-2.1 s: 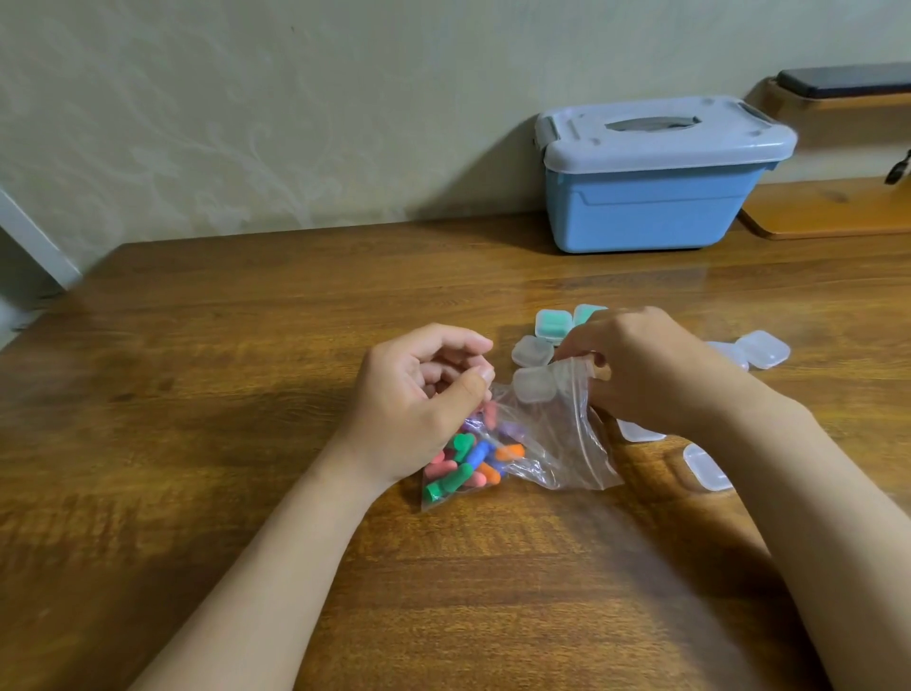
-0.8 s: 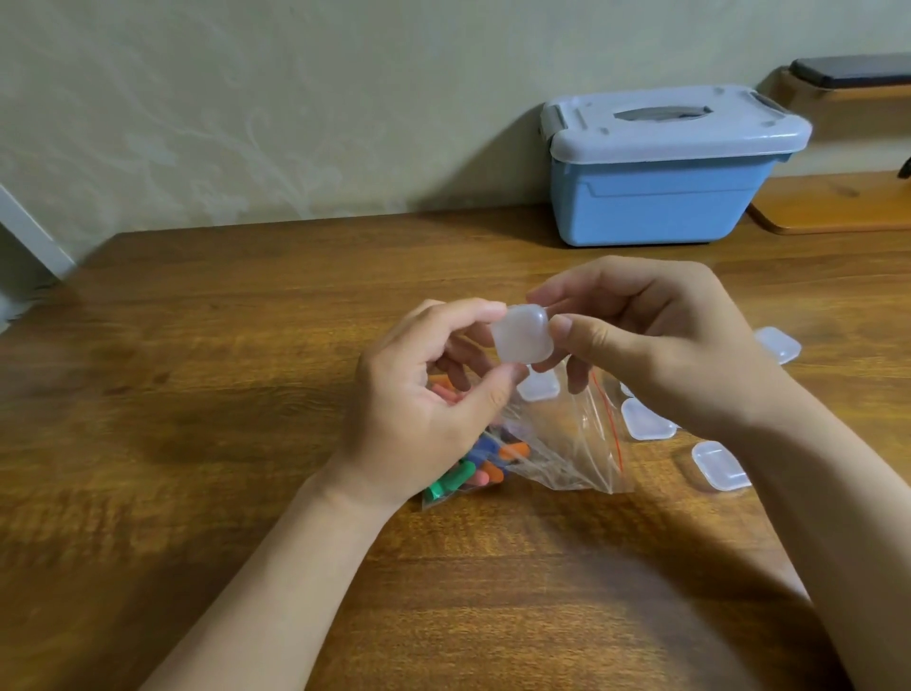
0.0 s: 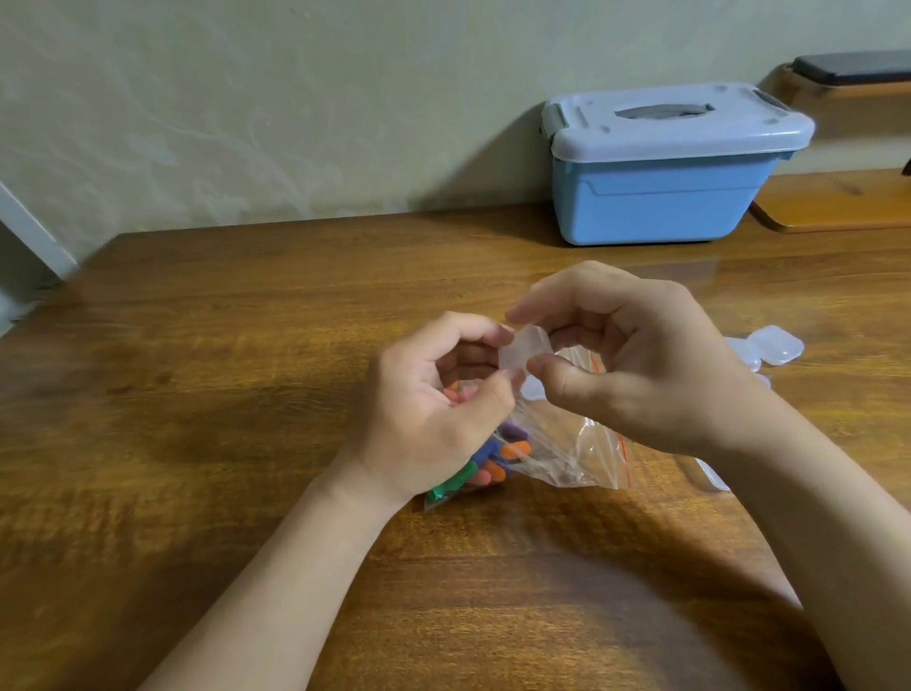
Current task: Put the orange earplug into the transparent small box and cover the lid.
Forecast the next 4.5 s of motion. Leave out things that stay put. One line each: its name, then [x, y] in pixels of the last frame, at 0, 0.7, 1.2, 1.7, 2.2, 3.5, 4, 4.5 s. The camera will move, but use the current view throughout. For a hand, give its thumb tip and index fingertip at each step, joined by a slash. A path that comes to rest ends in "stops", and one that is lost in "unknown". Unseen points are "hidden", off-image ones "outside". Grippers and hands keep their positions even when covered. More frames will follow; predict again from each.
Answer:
clear zip bag of colorful earplugs: [530, 436] [530, 436] [524, 431] [515, 436] [516, 429] [533, 421] [537, 422] [532, 394]
small transparent box: [525, 352] [467, 364] [445, 368] [445, 368] hidden [397, 346] [417, 388] [414, 410]
left hand: [509, 369]/[508, 334] [447, 327]/[458, 291] [434, 335]/[448, 307] [432, 337]/[455, 326] [432, 352]/[436, 350] [440, 343]/[424, 343] [478, 393]/[463, 396] [463, 377]/[485, 371]
right hand: [530, 361]/[509, 322] [603, 309]/[596, 301] [574, 380]/[575, 407] [548, 398]/[564, 436] [520, 388]/[492, 389] [543, 409]/[563, 417] [579, 415]/[557, 423] [581, 388]/[542, 388]

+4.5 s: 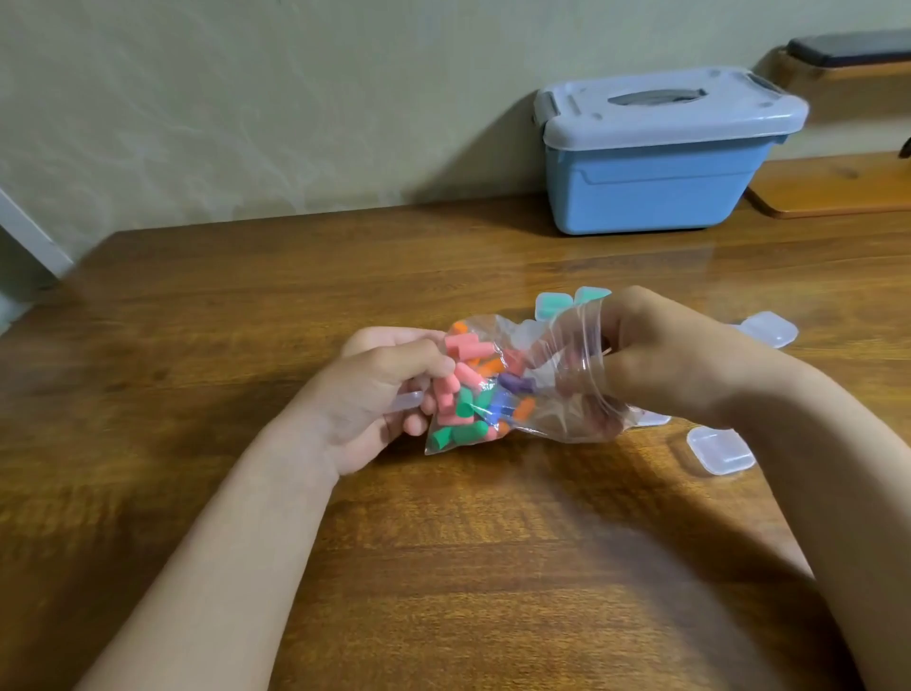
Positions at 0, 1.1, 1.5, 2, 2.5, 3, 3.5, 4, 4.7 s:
clear zip bag of colorful earplugs: [522, 382] [536, 366] [539, 349] [538, 353] [536, 371] [535, 346] [529, 358] [522, 355] [517, 368]
small transparent box: [407, 400] [410, 397] [410, 423] [412, 420] [415, 420] [414, 411] [418, 417] stops
left hand: [456, 367]/[477, 360] [465, 324]/[468, 346] [497, 393]/[478, 357] [475, 383]/[485, 359] [476, 396]/[489, 369] [468, 381]/[500, 361] [466, 392]/[491, 375] [481, 395]/[501, 372] [484, 392]/[496, 367]
right hand: [573, 376]/[534, 376] [575, 356]/[531, 336] [589, 332]/[543, 300] [582, 353]/[567, 352] [559, 391]/[545, 388] [573, 366]/[530, 304] [560, 362]/[544, 358] [543, 345]/[526, 350] [535, 385]/[527, 369]

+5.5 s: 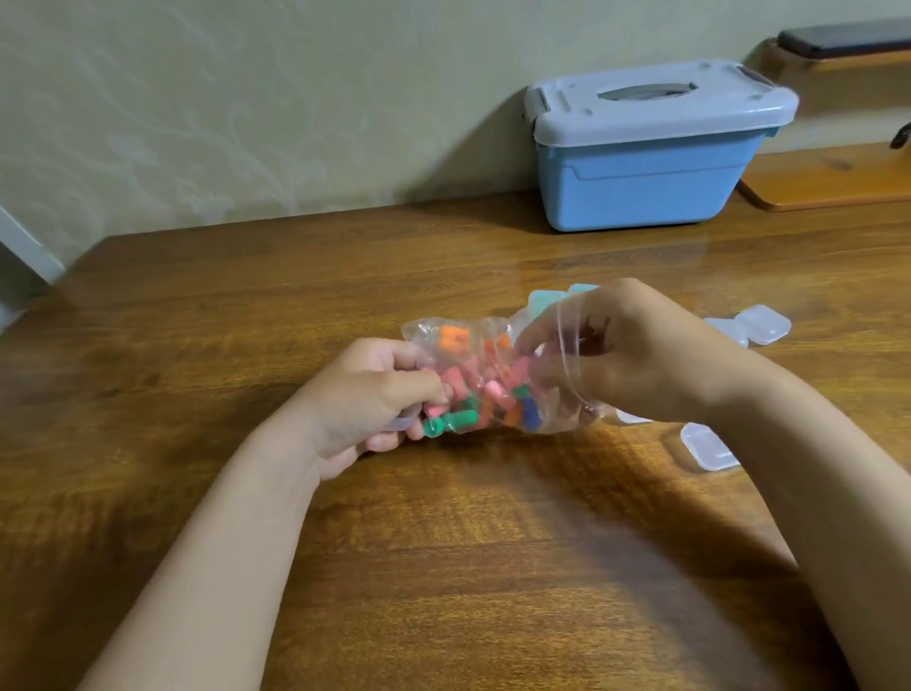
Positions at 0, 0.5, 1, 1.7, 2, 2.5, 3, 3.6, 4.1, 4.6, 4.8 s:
clear zip bag of colorful earplugs: [501, 375] [495, 384] [496, 400] stops
small transparent box: [401, 420] [433, 397] [470, 370] [494, 374] [504, 371] [505, 371] [495, 347] [496, 348] [501, 346] [483, 356] [485, 364]
pink foam earplug: hidden [538, 361] [538, 302] [498, 361] [501, 351] [499, 368] [495, 338] [490, 344] [494, 343] [477, 354] hidden
pink foam earplug: hidden [572, 343] [588, 292] [568, 316] [561, 326] [549, 341] [535, 293] [508, 343] [516, 346] [493, 355] hidden
left hand: [444, 397]/[449, 391] [395, 318]/[399, 343] [454, 327]/[481, 321] [481, 357]/[499, 339] [493, 397]/[504, 338] [497, 388]/[506, 335] [481, 362]/[487, 318] [492, 375]/[492, 320] [462, 311]/[493, 310] [484, 354]/[485, 317] [486, 363]/[487, 333]
right hand: [551, 360]/[535, 365] [557, 360]/[545, 357] [554, 303]/[545, 307] [515, 352]/[496, 358] [518, 339]/[495, 349] [508, 358]/[511, 339] [536, 299]/[520, 284] [506, 360]/[505, 331] [550, 332]/[518, 314] [554, 324]/[523, 316] [518, 338]/[507, 338]

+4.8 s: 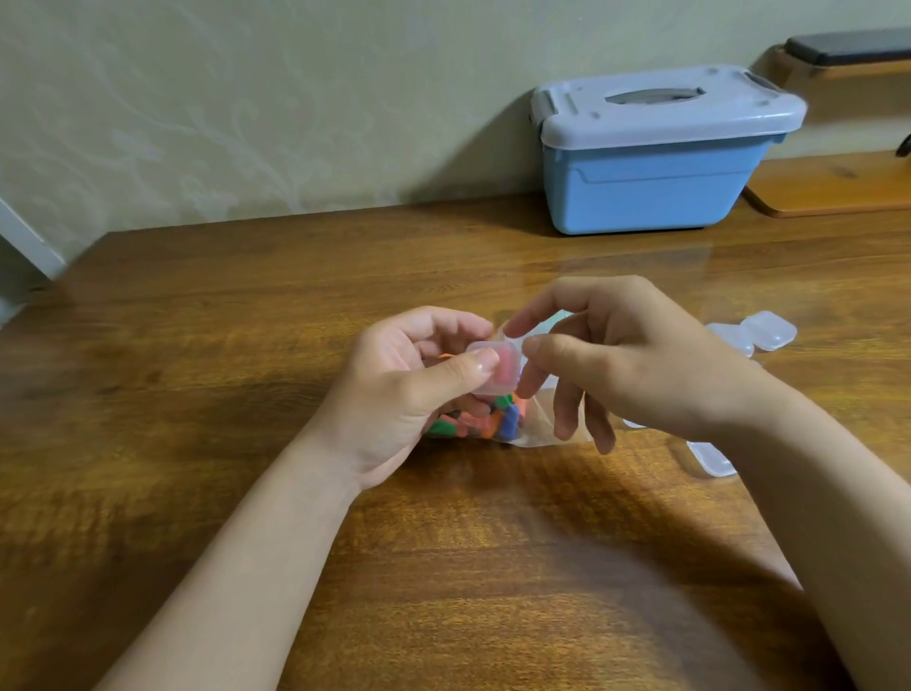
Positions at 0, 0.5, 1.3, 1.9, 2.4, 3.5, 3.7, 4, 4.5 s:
clear zip bag of colorful earplugs: [505, 405] [505, 405] [505, 405] [505, 405] [513, 386] [493, 389] [478, 396] [484, 406] [482, 410]
small transparent box: [492, 366] [499, 380] [502, 371] [528, 317] [602, 270] [589, 287] stops
small transparent box: [543, 370] [543, 370] [543, 370] [543, 370] [543, 370] [543, 370] [543, 370] [555, 356] [522, 332]
left hand: [494, 366]/[495, 335] [501, 371]/[502, 351] [500, 362]/[494, 337] [463, 308]/[475, 311] [467, 350]/[468, 327] [445, 374]/[465, 363] [427, 368]/[452, 372] [425, 359]/[439, 374] [471, 327]/[471, 292]
right hand: [526, 341]/[515, 341] [502, 364]/[511, 365] [514, 355]/[514, 358] [542, 326]/[534, 305] [597, 272]/[602, 252] [565, 340]/[553, 337] [533, 368]/[528, 343] [543, 371]/[528, 329] [549, 334]/[531, 326]

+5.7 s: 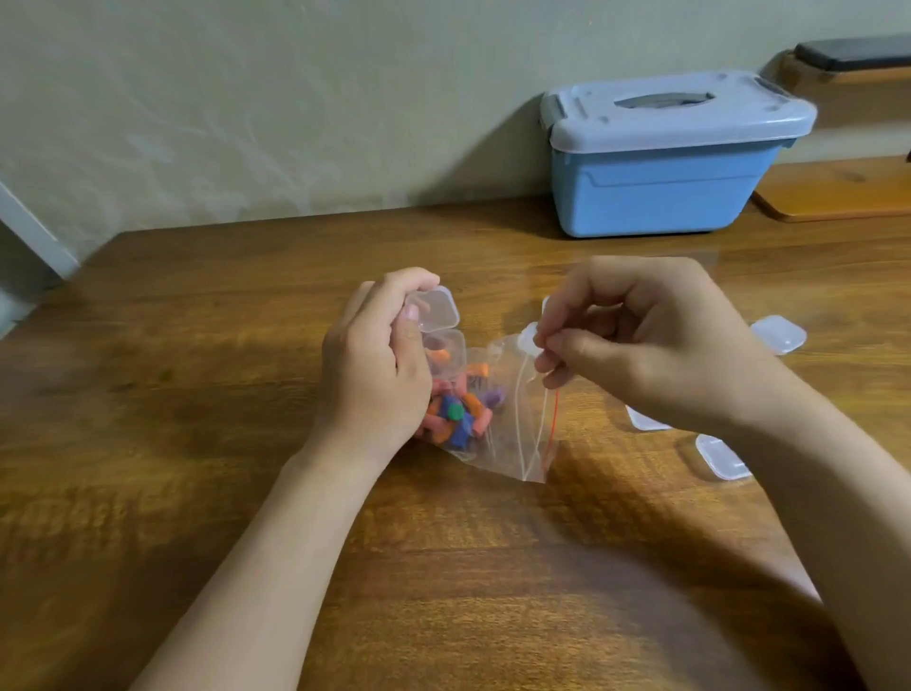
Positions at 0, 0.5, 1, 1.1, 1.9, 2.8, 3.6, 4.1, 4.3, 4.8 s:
clear zip bag of colorful earplugs: [484, 407] [468, 404] [468, 408] [469, 407] [473, 400] [479, 406] [487, 407] [492, 402] [500, 397] [507, 407]
small transparent box: [441, 346] [411, 346] [416, 354] [418, 355] [428, 365] [443, 373] [448, 376] [450, 378] [441, 370] [474, 365]
left hand: [404, 300]/[429, 272] [408, 323]/[418, 325] [415, 330]/[426, 331] [417, 331]/[428, 332] [434, 338]/[445, 344] [454, 348]/[465, 349] [464, 349]/[470, 353] [465, 354]/[471, 355] [450, 343]/[461, 347] [457, 345]/[485, 289]
right hand: [555, 341]/[551, 335] [532, 406]/[512, 413] [502, 419]/[491, 422] [503, 419]/[492, 419] [513, 386]/[484, 383] [513, 391]/[501, 405] [513, 383]/[502, 384] [520, 381]/[513, 384] [550, 376]/[533, 376] [549, 325]/[552, 330]

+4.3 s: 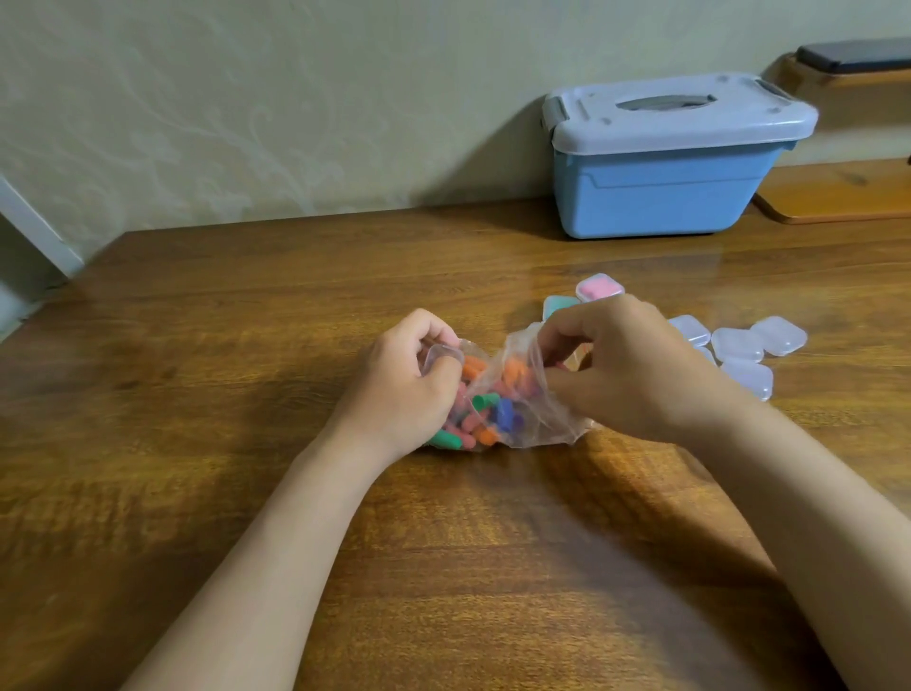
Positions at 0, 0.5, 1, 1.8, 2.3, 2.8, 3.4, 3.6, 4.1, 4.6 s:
small transparent box: [443, 369] [475, 364] [491, 349] [485, 353] [488, 350] [488, 350] [485, 351] [487, 340] [493, 329] [492, 323]
coral-orange foam earplug: hidden [537, 329] [499, 342] [485, 348] [489, 342] [488, 342] [485, 343] [492, 342] [493, 327] [500, 323]
coral-orange foam earplug: hidden hidden hidden [529, 325] [500, 353] [492, 355] [493, 360] [494, 355] [496, 341] [500, 339]
left hand: [451, 342]/[462, 346] [459, 345]/[486, 289] [493, 355]/[487, 274] [477, 332]/[469, 279] [474, 328]/[466, 277] [471, 330]/[465, 276] [461, 325]/[461, 284] [477, 332]/[486, 299] [505, 355]/[501, 309] [483, 330]/[486, 294]
right hand: [551, 376]/[534, 376] [550, 324]/[553, 329] [516, 339]/[516, 341] [550, 334]/[518, 323] [514, 343]/[506, 339] [508, 349]/[494, 343] [501, 367]/[492, 350] [511, 344]/[502, 332] [522, 328]/[516, 317] [526, 323]/[519, 293]

